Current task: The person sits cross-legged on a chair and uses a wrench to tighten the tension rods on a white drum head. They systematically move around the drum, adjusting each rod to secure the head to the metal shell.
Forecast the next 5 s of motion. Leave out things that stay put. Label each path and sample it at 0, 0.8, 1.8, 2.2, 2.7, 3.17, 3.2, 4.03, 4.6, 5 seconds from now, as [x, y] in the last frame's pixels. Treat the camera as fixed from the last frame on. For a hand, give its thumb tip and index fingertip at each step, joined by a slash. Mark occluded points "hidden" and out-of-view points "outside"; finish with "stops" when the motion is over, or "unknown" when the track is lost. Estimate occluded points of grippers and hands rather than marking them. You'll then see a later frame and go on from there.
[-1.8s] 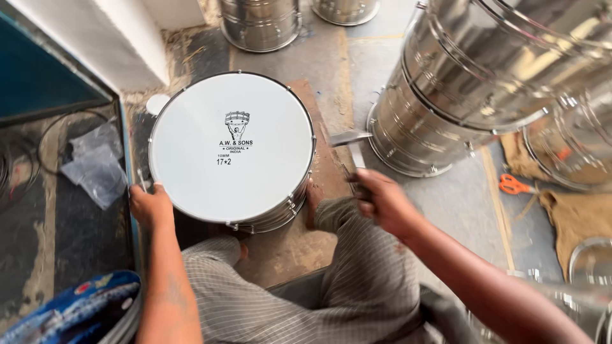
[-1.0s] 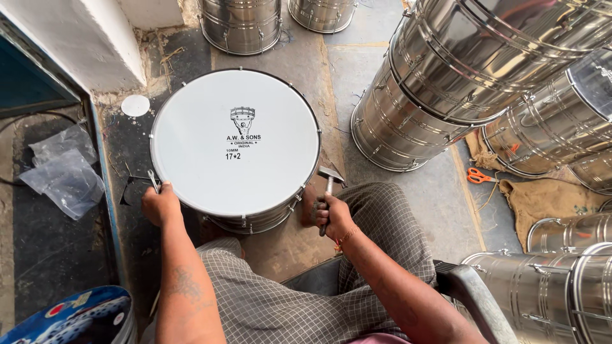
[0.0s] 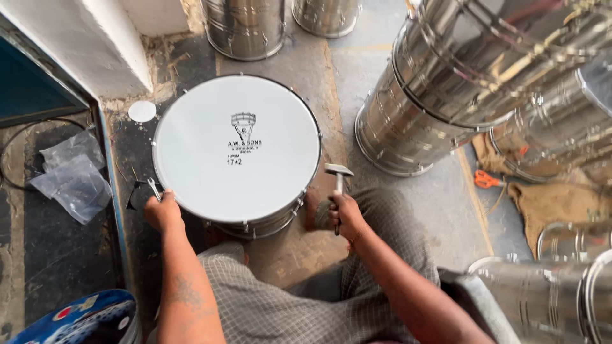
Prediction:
steel drum with white printed head: [237, 151] [241, 152] [232, 161] [227, 164] [232, 152] [237, 151] [237, 151] [233, 152] [243, 152] [236, 154]
small metal hammer: [338, 189] [339, 174] [423, 245] [436, 261] stops
silver wrench: [155, 189] [159, 190] [140, 206] [133, 198] [136, 157] [145, 144] [146, 144] [141, 141] [275, 159] [323, 177]
thin metal hand tool: hidden hidden hidden hidden hidden [143, 143] [143, 143] [139, 141] [272, 158] [286, 176]
left hand: [169, 189]/[166, 194] [175, 188]/[171, 196] [160, 204]/[153, 209] [150, 195]/[142, 203] [147, 153]/[134, 156] [156, 145]/[145, 155] [155, 145]/[145, 155] [144, 146]/[139, 153] [281, 163]/[288, 155] [305, 193]/[302, 187]
right hand: [335, 193]/[333, 200] [337, 179]/[337, 184] [300, 207]/[300, 193] [327, 209]/[327, 189] [309, 186]/[291, 160] [307, 179]/[289, 161] [306, 178]/[289, 160] [307, 176]/[287, 161] [289, 183]/[285, 172] [318, 189]/[318, 186]

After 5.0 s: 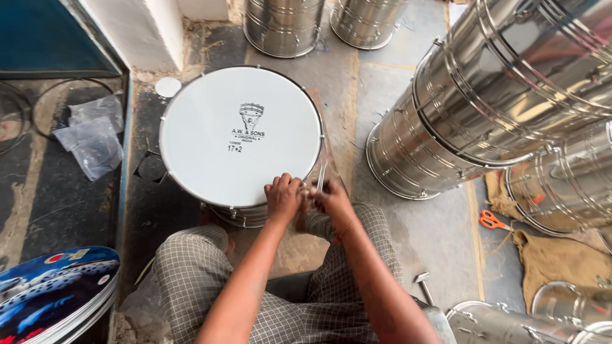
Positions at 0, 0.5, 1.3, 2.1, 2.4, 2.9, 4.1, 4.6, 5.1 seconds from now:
steel drum with white printed head: [241, 139] [243, 141] [251, 136] stops
silver wrench: [320, 179] [319, 203] [280, 235] hidden hidden hidden [296, 211] hidden hidden
thin metal hand tool: [284, 170] [297, 193] [293, 197] stops
right hand: [313, 189]/[314, 187] [315, 208]/[315, 212] [272, 227]/[278, 223] [294, 228]/[310, 199] [273, 221]/[276, 220] [307, 213]/[314, 181] [297, 230]/[303, 222] [281, 216]/[278, 216] [310, 208]/[311, 197]

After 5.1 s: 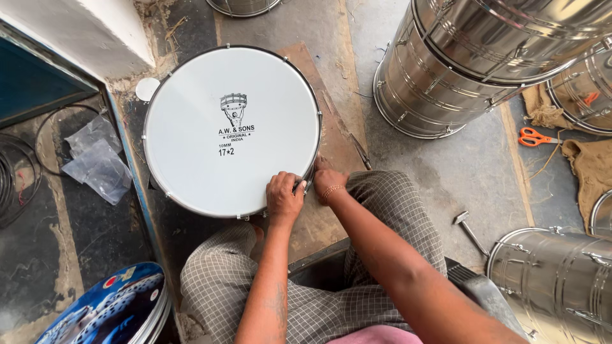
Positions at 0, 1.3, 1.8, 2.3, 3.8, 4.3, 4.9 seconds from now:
silver wrench: hidden hidden hidden hidden [310, 201] [298, 219] hidden
thin metal hand tool: [297, 183] [234, 185] [247, 191] [260, 198] [285, 200] stops
left hand: [304, 183]/[298, 181] [240, 177]/[227, 173] [199, 199]/[198, 203] [268, 195]/[255, 193] [294, 201]/[287, 199] stops
right hand: [322, 186]/[321, 173] [329, 163]/[331, 167] [320, 150]/[322, 150] [321, 171]/[319, 170] [309, 215]/[304, 211] [294, 237]/[295, 233] [282, 217]/[284, 213]

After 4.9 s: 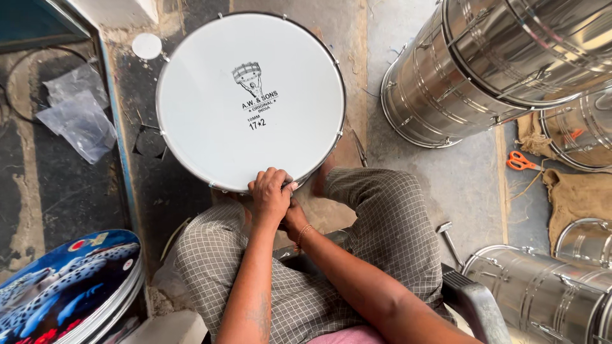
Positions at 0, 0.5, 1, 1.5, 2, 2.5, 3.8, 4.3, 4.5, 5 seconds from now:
steel drum with white printed head: [251, 103] [238, 97] [238, 99] [249, 107] stops
right hand: [274, 202]/[275, 199] [274, 201]/[271, 202] [310, 189]/[311, 194] [277, 204]/[277, 202] [310, 189]/[312, 186] [274, 198]/[278, 194] [271, 201]/[273, 201] [308, 191]/[307, 188] [313, 193]/[314, 189] [276, 197]/[278, 194]

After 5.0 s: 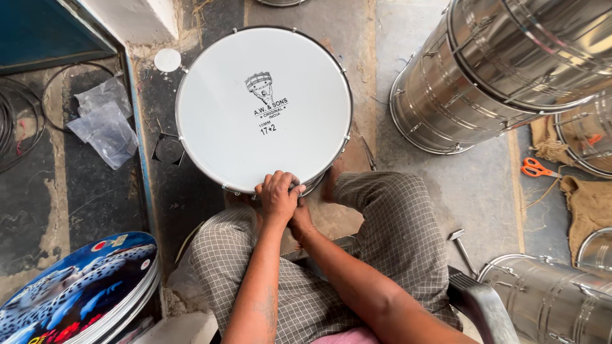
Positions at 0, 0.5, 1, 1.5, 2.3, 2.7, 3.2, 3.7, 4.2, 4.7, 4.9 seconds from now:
silver wrench: [322, 187] [323, 184] [340, 162] [358, 124] [291, 208] [304, 197] [290, 214] [300, 198] [289, 210] [301, 196] hidden
left hand: [305, 187]/[295, 184] [288, 178]/[282, 175] [213, 159]/[205, 165] [283, 181]/[271, 185] [300, 192]/[290, 187] [300, 191]/[290, 187] [298, 191]/[289, 187] [297, 192]/[288, 188] [298, 191]/[288, 187] [298, 193]/[288, 188] [312, 208]/[300, 192]
right hand: [286, 201]/[288, 197] [321, 184]/[323, 185] [328, 162]/[332, 161] [352, 124]/[353, 123] [285, 218]/[285, 214] [312, 196]/[307, 197] [284, 224]/[283, 220] [305, 205]/[302, 201] [284, 220]/[281, 218] [309, 202]/[308, 199] [313, 204]/[315, 198]

